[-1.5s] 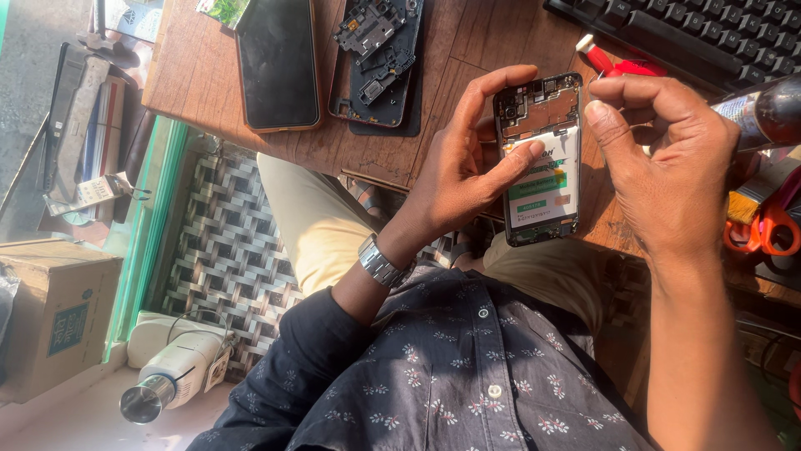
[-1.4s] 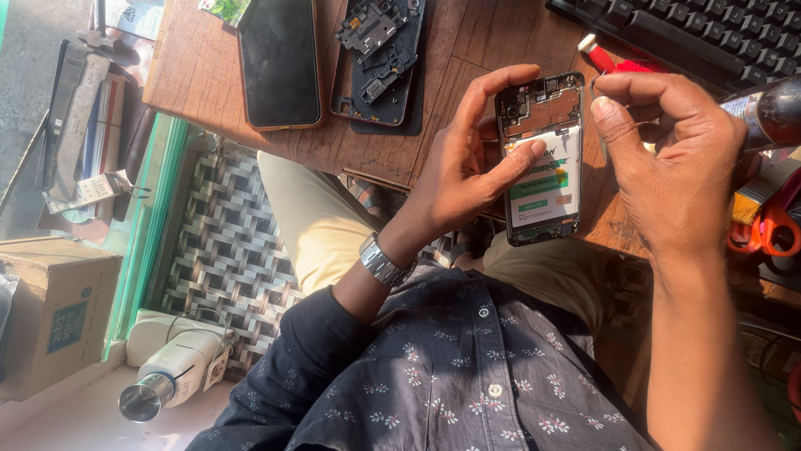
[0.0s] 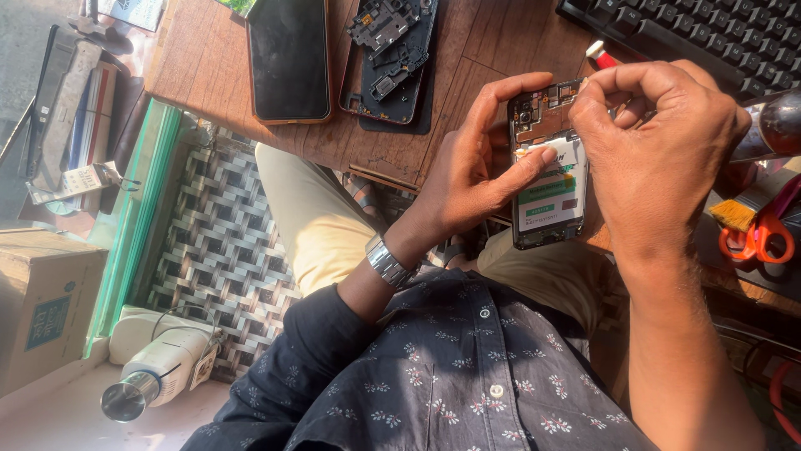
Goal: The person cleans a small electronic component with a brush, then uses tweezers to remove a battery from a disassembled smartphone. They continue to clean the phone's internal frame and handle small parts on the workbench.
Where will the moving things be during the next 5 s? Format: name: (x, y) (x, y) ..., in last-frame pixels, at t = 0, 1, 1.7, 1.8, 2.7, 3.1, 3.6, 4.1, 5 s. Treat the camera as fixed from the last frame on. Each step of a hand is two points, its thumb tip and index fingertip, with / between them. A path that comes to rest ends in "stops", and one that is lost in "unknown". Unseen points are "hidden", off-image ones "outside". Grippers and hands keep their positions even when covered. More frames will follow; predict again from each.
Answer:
opened smartphone frame with white and green battery: (549, 165) (552, 160) (549, 155) (545, 152) (530, 144) stops
small copper-colored phone motherboard: (547, 110) (560, 108) (600, 82) (601, 82) (551, 67) (535, 70) (536, 74) stops
left hand: (549, 158)/(538, 79) (547, 153)/(547, 97) (548, 140)/(529, 54) (546, 131)/(526, 54) (540, 119)/(515, 60) (542, 119)/(515, 59) (538, 80)/(518, 66) (537, 86)/(517, 72) (535, 80)/(521, 67)
right hand: (590, 91)/(595, 97) (611, 103)/(614, 103) (620, 91)/(643, 79) (624, 94)/(648, 83) (577, 79)/(601, 63) (560, 70)/(574, 51) (564, 89)/(582, 56) (563, 93)/(574, 79) (570, 93)/(571, 97)

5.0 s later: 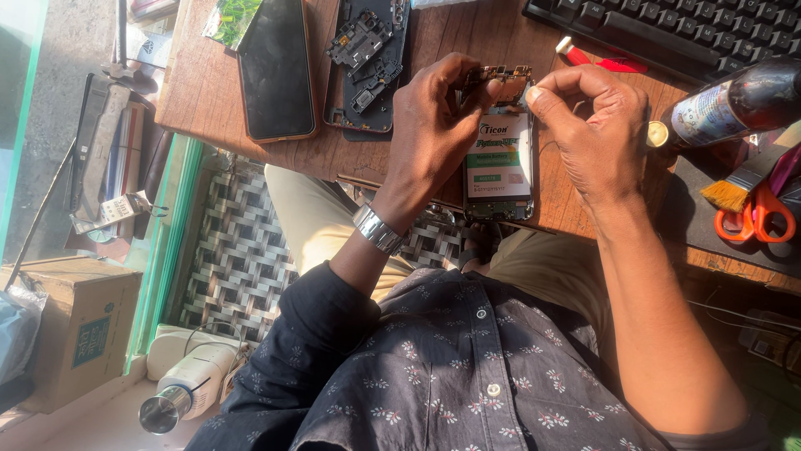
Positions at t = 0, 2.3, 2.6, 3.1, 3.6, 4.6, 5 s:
opened smartphone frame with white and green battery: (498, 152) outside outside stops
small copper-colored phone motherboard: (502, 84) (442, 118) (483, 137) (510, 146) (515, 147) (557, 133) (509, 139)
brush with pale green handle and yellow bristles: (758, 165) (758, 165) (758, 165) (777, 136) (750, 178) (714, 128) (588, 132)
left hand: (500, 87)/(487, 75) (451, 143)/(432, 96) (476, 165)/(465, 110) (492, 181)/(482, 112) (498, 178)/(485, 132) (521, 133)/(542, 94) (482, 160)/(478, 120)
right hand: (536, 96)/(537, 99) outside (536, 175)/(553, 160) (716, 150)/outside (703, 194)/(726, 175) (672, 124)/(682, 123) (589, 142)/(605, 108)

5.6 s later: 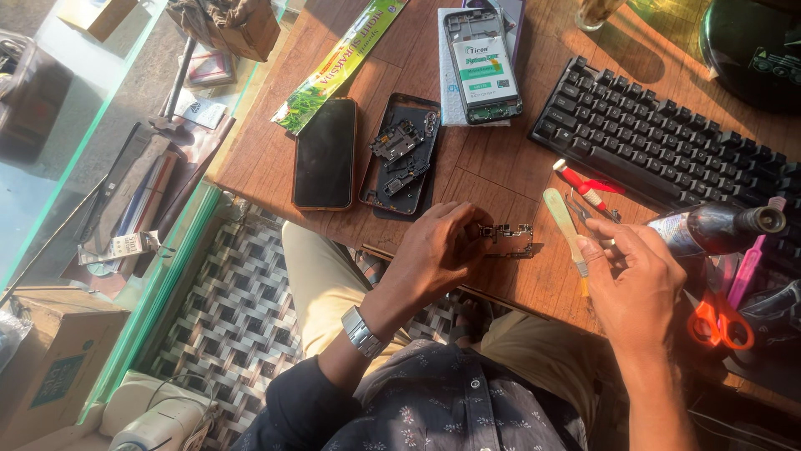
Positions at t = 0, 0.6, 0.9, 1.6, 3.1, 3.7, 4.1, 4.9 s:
brush with pale green handle and yellow bristles: (571, 238) (570, 233) (569, 230) (566, 219) (582, 270) stops
tiny black and silver camera module: hidden hidden hidden hidden hidden (508, 220) (484, 196) (440, 153)
left hand: (483, 256)/(486, 223) (492, 243)/(491, 214) (500, 266)/(489, 212) (490, 258)/(488, 216) (496, 249)/(488, 215) stops
right hand: (583, 240)/(593, 220) (580, 244)/(586, 223) (576, 244)/(580, 226) (561, 247)/(562, 230) (522, 238)/(516, 225) (520, 226)/(518, 212) (467, 167)/(465, 156) (512, 219)/(508, 203)

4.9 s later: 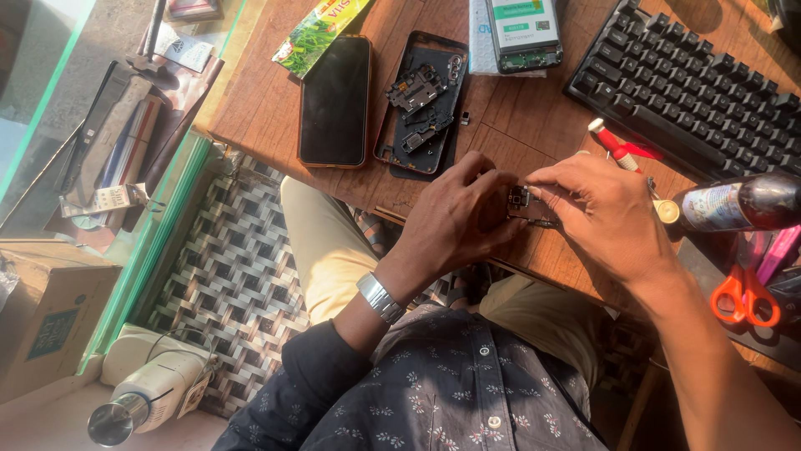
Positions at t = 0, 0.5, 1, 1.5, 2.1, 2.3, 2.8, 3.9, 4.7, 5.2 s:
tiny black camera module: hidden hidden hidden (521, 161) (465, 131) stops
right hand: (538, 193)/(536, 176) (535, 201)/(534, 181) (533, 202)/(536, 191) (528, 176)/(533, 167) (480, 141)/(484, 129) (524, 167)/(522, 154) (534, 211)/(533, 196) (504, 145)/(510, 138) (501, 148)/(505, 143) (471, 141)/(473, 137)

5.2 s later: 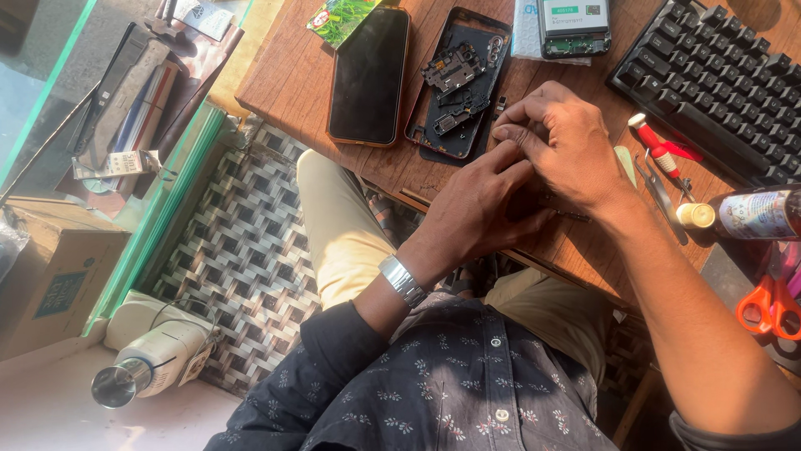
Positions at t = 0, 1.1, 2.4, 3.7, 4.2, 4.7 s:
small square camera module with connector: hidden (513, 144) hidden (516, 129) (507, 134) (495, 137)
left hand: (548, 217)/(542, 176) (546, 235)/(518, 230) (541, 234)/(525, 221) (541, 232)/(517, 224) (541, 233)/(531, 217) (541, 233)/(520, 221)
right hand: (501, 130)/(503, 127) (529, 132)/(532, 128) (499, 144)/(501, 133) (524, 133)/(519, 118) (517, 141)/(514, 125) (496, 145)/(499, 130)

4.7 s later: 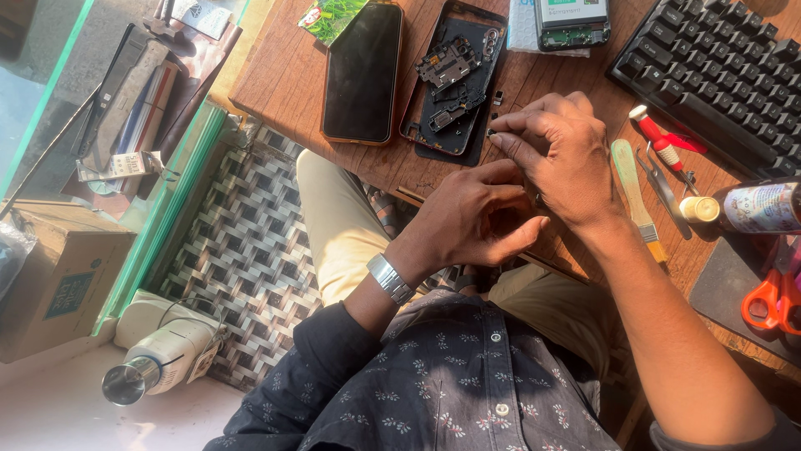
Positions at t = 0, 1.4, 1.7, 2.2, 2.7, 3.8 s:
small copper-colored phone motherboard: hidden (605, 204) (615, 205) (603, 214) (590, 207) (587, 193)
left hand: (540, 230)/(519, 217) (586, 235)/(583, 164) (567, 214)/(578, 178) (570, 209)/(580, 143) (540, 212)/(584, 142) (560, 210)/(564, 162)
right hand: (494, 140)/(496, 125) (596, 233)/(611, 227) (573, 238)/(597, 227) (590, 238)/(640, 183) (586, 229)/(617, 183) (581, 217)/(604, 173)

